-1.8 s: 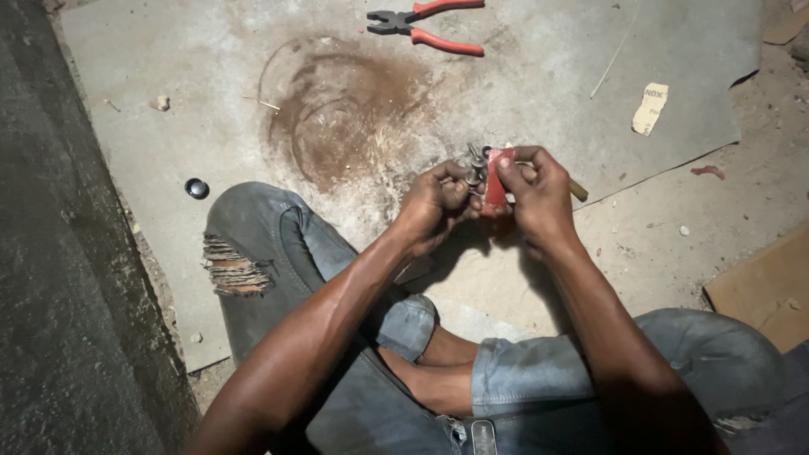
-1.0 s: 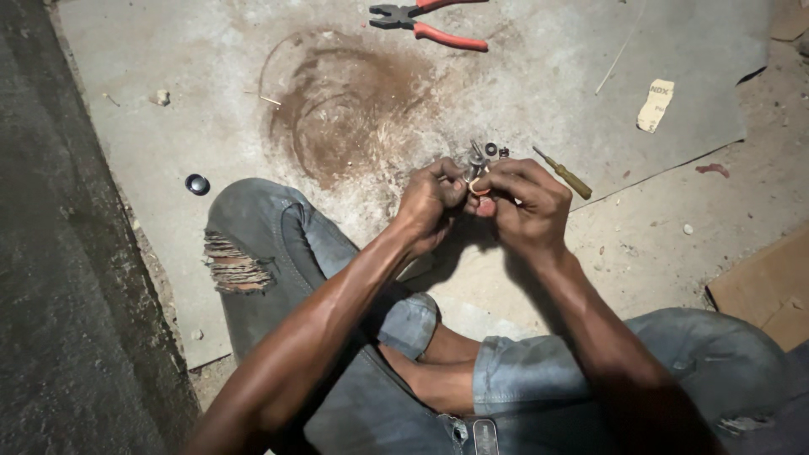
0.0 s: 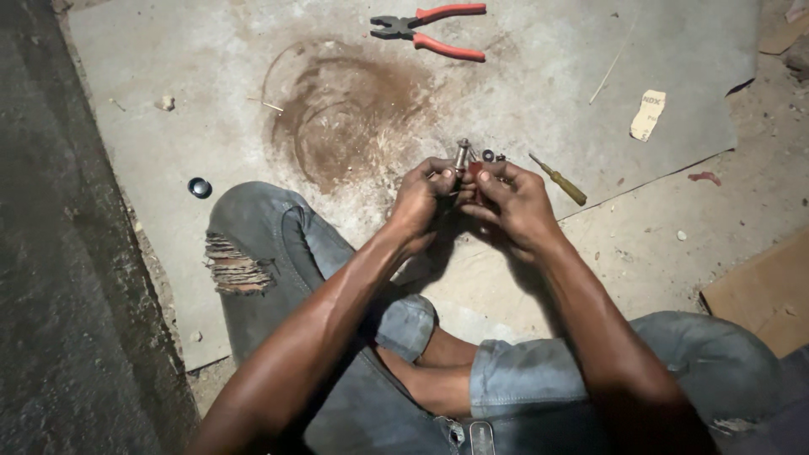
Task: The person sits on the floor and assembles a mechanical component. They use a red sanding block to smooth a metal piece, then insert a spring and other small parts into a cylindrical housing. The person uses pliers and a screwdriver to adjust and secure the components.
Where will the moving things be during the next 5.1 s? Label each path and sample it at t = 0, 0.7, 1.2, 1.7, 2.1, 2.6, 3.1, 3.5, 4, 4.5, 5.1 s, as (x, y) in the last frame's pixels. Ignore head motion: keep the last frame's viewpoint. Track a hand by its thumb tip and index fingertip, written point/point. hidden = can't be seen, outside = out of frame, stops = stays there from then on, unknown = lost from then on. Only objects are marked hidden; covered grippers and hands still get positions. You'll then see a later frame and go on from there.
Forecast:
small metal piston: (461, 161) (466, 169) (470, 168) (462, 162) (464, 167) (469, 171) (466, 177) (467, 179) (466, 186) (472, 184) (465, 173)
folded red sandpaper strip: (475, 174) (474, 181) (482, 181) (501, 185) (517, 192) (491, 188) (470, 195) (462, 205) (475, 196) (497, 179) (470, 191)
left hand: (451, 174)/(461, 168) (451, 174)/(468, 170) (455, 178)/(467, 170) (448, 168)/(460, 162) (450, 176)/(463, 169) (455, 184)/(469, 172) (455, 199)/(462, 185) (454, 202)/(459, 187) (463, 189)/(461, 186) (462, 197)/(463, 188) (455, 193)/(459, 176)
right hand: (484, 176)/(474, 176) (484, 191)/(483, 186) (486, 189)/(487, 182) (509, 185)/(501, 163) (520, 185)/(507, 177) (492, 176)/(492, 165) (491, 188)/(480, 181) (490, 196)/(478, 188) (498, 199)/(482, 189) (524, 178)/(505, 172) (486, 197)/(477, 181)

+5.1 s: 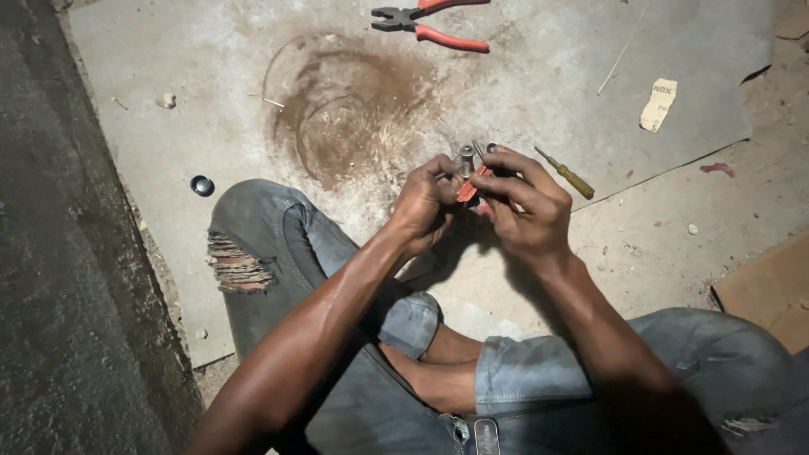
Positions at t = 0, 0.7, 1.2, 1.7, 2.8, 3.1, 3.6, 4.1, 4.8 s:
folded red sandpaper strip: (471, 186) (470, 174) (463, 180) (468, 178) (466, 175) (468, 176) (453, 198) (478, 175) (526, 156)
left hand: (456, 187)/(460, 170) (455, 191)/(461, 173) (451, 188)/(456, 171) (451, 188)/(456, 174) (447, 179)/(463, 169) (436, 163)/(460, 178) (459, 172)/(460, 173) (461, 186)/(457, 178) (463, 175)/(466, 170)
right hand: (488, 191)/(478, 175) (478, 178)/(472, 165) (476, 191)/(471, 176) (482, 181)/(478, 172) (477, 183)/(473, 172) (473, 187)/(468, 186) (480, 196)/(472, 185) (489, 182)/(477, 177) (534, 158)/(531, 146)

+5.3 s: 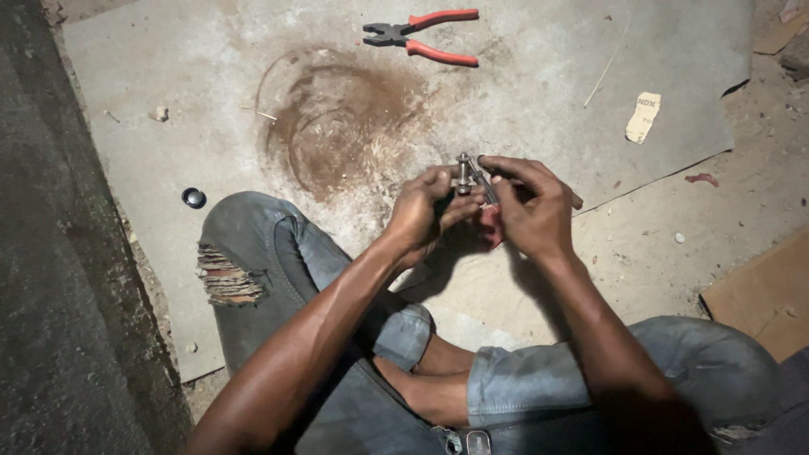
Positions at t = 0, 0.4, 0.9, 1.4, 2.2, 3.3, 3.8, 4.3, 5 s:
small metal piston: (463, 176) (443, 193) (446, 198) (448, 202) (447, 208) (465, 200) (459, 205) (460, 200) (464, 198)
folded red sandpaper strip: (498, 181) (460, 196) (467, 195) (467, 203) (479, 193) (521, 171) (485, 201) (466, 216) (494, 188)
left hand: (441, 176)/(463, 172) (446, 167)/(464, 179) (453, 165)/(467, 180) (461, 175)/(471, 184) (458, 173)/(470, 183) (451, 174)/(463, 186) (462, 180)/(471, 188) stops
right hand: (499, 184)/(488, 167) (457, 213)/(458, 194) (452, 206)/(455, 203) (450, 224)/(453, 218) (452, 221)/(452, 224) (508, 181)/(515, 173) (470, 223)/(474, 215) (464, 234)/(456, 226) (462, 228)/(468, 223)

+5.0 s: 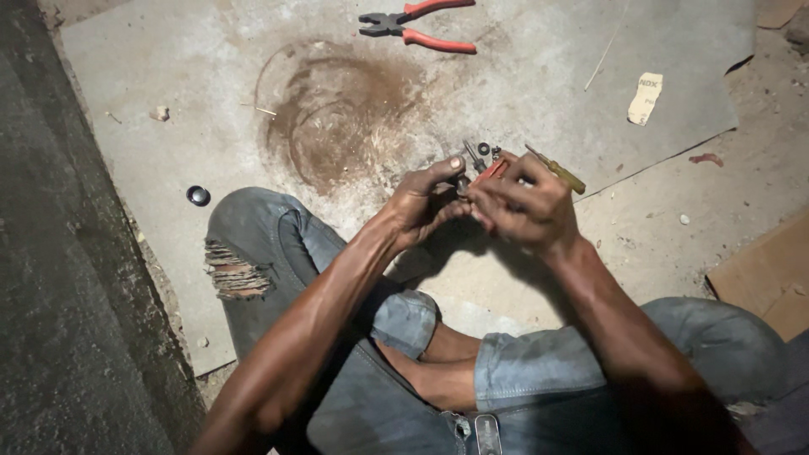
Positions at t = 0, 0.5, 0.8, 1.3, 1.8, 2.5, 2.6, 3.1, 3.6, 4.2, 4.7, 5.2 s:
folded red sandpaper strip: (488, 174) (511, 165) (490, 179) (466, 194) (477, 182) (457, 208) (465, 196) (497, 169) (503, 174) (487, 177) (483, 168) (472, 174)
left hand: (456, 162)/(470, 171) (458, 180)/(468, 181) (446, 157)/(461, 163) (459, 171)/(466, 179) (456, 171)/(468, 178) (463, 170)/(462, 167) (463, 169)/(462, 167) (456, 168)/(467, 167) (435, 159)/(462, 158) (473, 191)/(449, 140) (473, 188)/(452, 144) (463, 185)/(467, 153)
right hand: (457, 216)/(463, 211) (500, 177)/(504, 167) (474, 201)/(485, 191) (442, 228)/(457, 215) (447, 216)/(450, 218) (444, 223)/(461, 231) (451, 211)/(464, 221) (484, 177)/(487, 183) (501, 183)/(510, 177) (462, 182)/(469, 171) (469, 189)/(476, 179) (464, 188)/(474, 178)

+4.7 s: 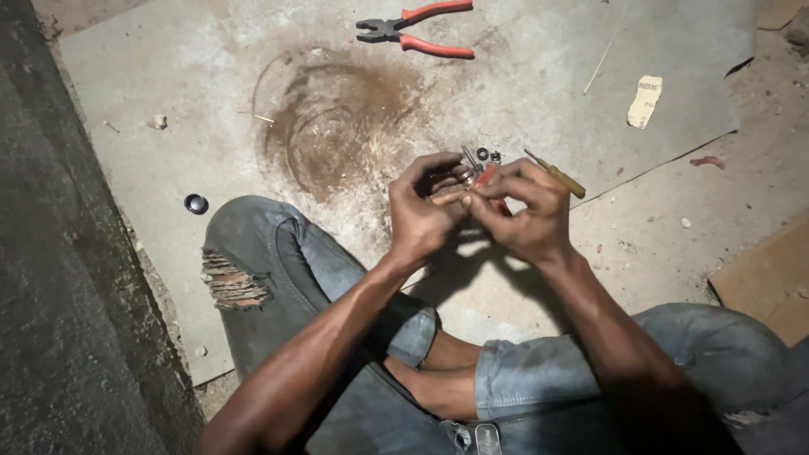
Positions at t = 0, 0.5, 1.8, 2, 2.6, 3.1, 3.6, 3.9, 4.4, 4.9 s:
small metal piston: (464, 181) (462, 179) (464, 189) (465, 186) (448, 190) (459, 181) (459, 182) (453, 196) (453, 210) hidden
folded red sandpaper strip: (487, 177) (476, 183) (515, 164) (521, 161) hidden hidden (486, 181) (462, 196) (459, 217) hidden
left hand: (476, 197)/(455, 153) (466, 193)/(471, 161) (463, 194)/(468, 178) (461, 189)/(468, 171) (461, 193)/(466, 176) (453, 182)/(463, 163) (446, 180)/(462, 183) (454, 173)/(461, 201) (451, 175)/(452, 213) (457, 182)/(454, 207)
right hand: (473, 198)/(480, 187) (468, 197)/(478, 187) (498, 173)/(501, 168) (508, 174)/(513, 166) (463, 193)/(465, 182) (512, 165)/(513, 166) (490, 179)/(487, 176) (462, 196)/(466, 192) (460, 212)/(464, 219) (467, 215)/(472, 217)

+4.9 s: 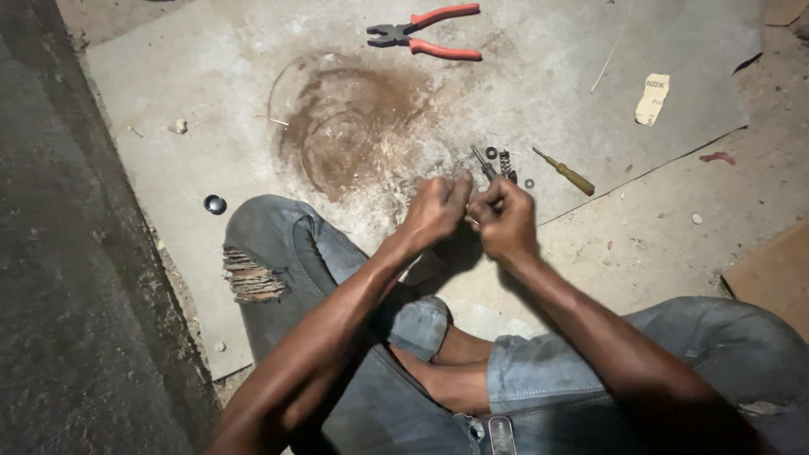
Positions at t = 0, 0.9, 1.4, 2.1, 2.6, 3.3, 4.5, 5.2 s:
small metal piston: hidden hidden hidden hidden hidden (436, 189) (448, 187) (437, 159)
folded red sandpaper strip: hidden hidden hidden hidden (473, 231) (508, 204) (469, 212) (525, 174)
left hand: (467, 177)/(464, 202) (461, 182)/(469, 211) (461, 187)/(458, 213) (468, 190)/(467, 211) (464, 188)/(457, 213) (449, 165)/(438, 190) (454, 169)/(470, 174) (435, 153)/(441, 162)
right hand: (477, 209)/(482, 211) (463, 198)/(473, 190) (467, 213)/(466, 212) (479, 218)/(484, 218) (475, 215)/(483, 221) (509, 181)/(512, 167) (471, 212)/(455, 191) (502, 182)/(515, 179)

